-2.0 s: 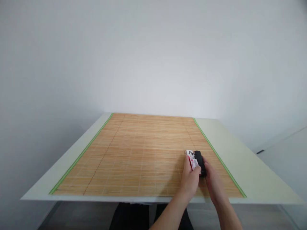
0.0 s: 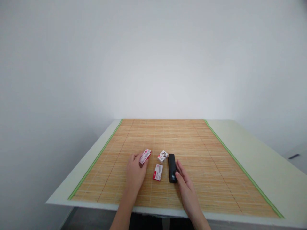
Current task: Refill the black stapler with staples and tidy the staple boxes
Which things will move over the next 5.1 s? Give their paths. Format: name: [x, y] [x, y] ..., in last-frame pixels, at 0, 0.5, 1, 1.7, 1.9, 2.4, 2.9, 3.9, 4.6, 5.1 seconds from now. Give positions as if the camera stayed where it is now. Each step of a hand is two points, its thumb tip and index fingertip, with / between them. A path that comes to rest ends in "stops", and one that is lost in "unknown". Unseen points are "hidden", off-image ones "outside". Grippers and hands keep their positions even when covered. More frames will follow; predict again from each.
black stapler: [172, 167] [172, 168] [173, 167] [165, 164] [162, 163] [174, 164] stops
red and white staple box with sliding tray: [158, 172] [158, 172] [158, 172] [163, 181] [163, 181] [163, 181] [163, 181] [168, 183] stops
red and white staple box: hidden [131, 176] [136, 172] stops
left hand: [146, 160]/[145, 153] [153, 171]/[155, 164] [160, 175]/[159, 168] [166, 184]/[165, 169] [165, 185]/[165, 172] [165, 186]/[164, 169] [160, 191]/[159, 178] [168, 190]/[169, 179] [159, 188]/[161, 180] [158, 176]/[159, 168]
right hand: [178, 173]/[177, 162] [169, 176]/[176, 161] [174, 176]/[176, 166] [170, 166]/[165, 159] [158, 167]/[158, 161] [194, 158]/[191, 156] [198, 176]/[196, 170] [184, 180]/[175, 184] [174, 187]/[170, 178] [177, 170]/[173, 165]

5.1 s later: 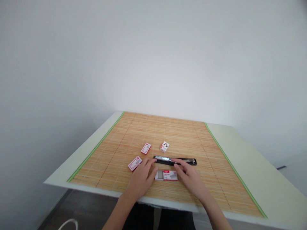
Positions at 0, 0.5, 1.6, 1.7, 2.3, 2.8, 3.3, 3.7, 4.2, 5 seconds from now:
black stapler: [174, 161] [174, 161] [176, 158] [176, 157] [174, 158] [174, 158] [174, 158] [174, 158] [174, 158] [168, 157]
red and white staple box with sliding tray: [168, 175] [168, 175] [168, 175] [168, 175] [159, 175] [159, 175] [167, 175] stops
left hand: [156, 169]/[158, 162] [153, 165]/[157, 157] [154, 166]/[159, 162] [154, 166]/[159, 162] [156, 181]/[158, 173] [155, 180]/[158, 174] [155, 181]/[157, 173] [159, 182]/[161, 172] [161, 182]/[162, 172] [157, 171]/[158, 162]
right hand: [175, 165]/[172, 160] [172, 161]/[168, 161] [158, 157]/[158, 159] [158, 157]/[159, 159] [162, 175]/[161, 177] [163, 176]/[161, 179] [175, 171]/[173, 171] [175, 174]/[171, 171] [179, 168]/[179, 168] [174, 153]/[173, 149]

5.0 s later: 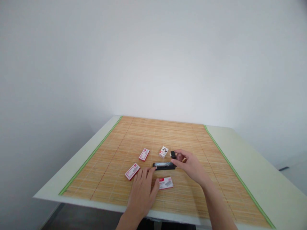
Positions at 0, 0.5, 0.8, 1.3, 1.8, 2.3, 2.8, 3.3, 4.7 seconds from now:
black stapler: [167, 164] [163, 165] [174, 171] [176, 172] [176, 172] [177, 173] [177, 173] [176, 173] [159, 173]
red and white staple box with sliding tray: [165, 183] [165, 183] [165, 183] [167, 186] [145, 181] [146, 172] [142, 166] [125, 164] [126, 167]
red and white staple box: [144, 154] [144, 154] [144, 154] [144, 154] [144, 154] [144, 154] [140, 153] [124, 151] [124, 153]
small white box with black picture: [164, 151] [164, 151] [164, 151] [164, 151] [164, 151] [164, 151] [164, 151] [164, 151] [129, 154]
left hand: [156, 180]/[157, 169] [154, 179]/[157, 169] [151, 188]/[161, 173] [163, 189]/[174, 185] [138, 195]/[149, 172] [148, 170]/[147, 157] [144, 164]/[146, 152] [128, 162]/[129, 150] [123, 155]/[123, 148]
right hand: [173, 160]/[172, 155] [163, 167]/[159, 161] [173, 169]/[171, 163] [175, 170]/[175, 168] [176, 171]/[175, 169] [175, 170]/[175, 170] [176, 171]/[176, 170] [176, 171]/[175, 169] [160, 190]/[160, 184]

